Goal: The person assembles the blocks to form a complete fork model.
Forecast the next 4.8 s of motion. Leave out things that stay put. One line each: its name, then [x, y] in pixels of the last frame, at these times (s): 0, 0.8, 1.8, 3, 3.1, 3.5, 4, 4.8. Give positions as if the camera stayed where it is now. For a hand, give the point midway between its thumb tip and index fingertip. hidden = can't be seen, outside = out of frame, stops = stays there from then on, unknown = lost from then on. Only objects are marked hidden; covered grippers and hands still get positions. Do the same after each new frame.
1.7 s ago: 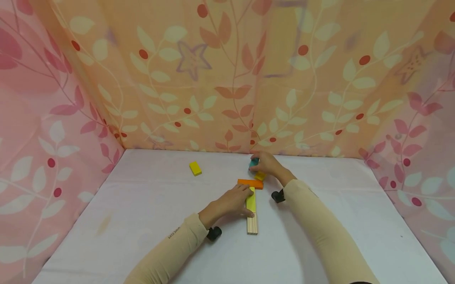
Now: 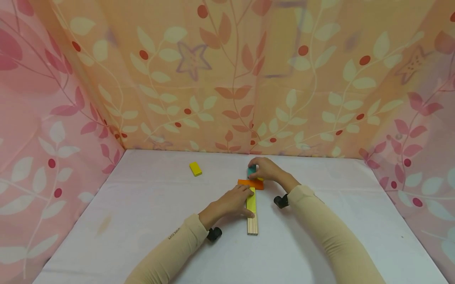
left hand: [254, 207] [254, 207] [253, 207] [253, 207] [254, 207] [253, 207] [253, 207] [237, 194]
right hand: [248, 173] [247, 175] [247, 176] [247, 176] [247, 176] [248, 176] [254, 182] [252, 192]

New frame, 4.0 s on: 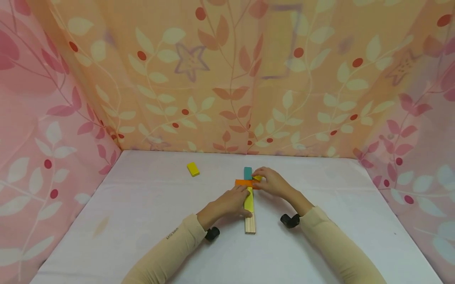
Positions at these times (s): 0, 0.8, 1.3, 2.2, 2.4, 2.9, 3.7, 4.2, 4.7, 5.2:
left hand: [251, 206] [235, 194] [214, 174] [195, 164] [193, 166] [191, 168] [192, 169] stops
right hand: [251, 182] [250, 191] [247, 201] [246, 205] stops

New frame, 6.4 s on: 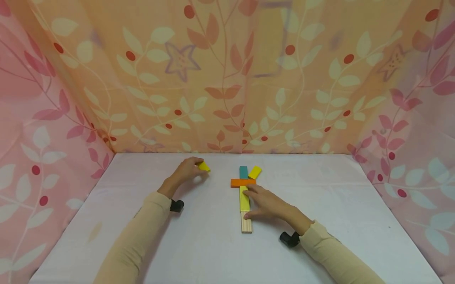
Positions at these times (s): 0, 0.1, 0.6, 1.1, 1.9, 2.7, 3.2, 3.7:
small yellow block: [203, 166] [206, 167] [217, 169] [227, 170] [233, 170] stops
left hand: [204, 167] [206, 167] [218, 169] [229, 171] [234, 172] stops

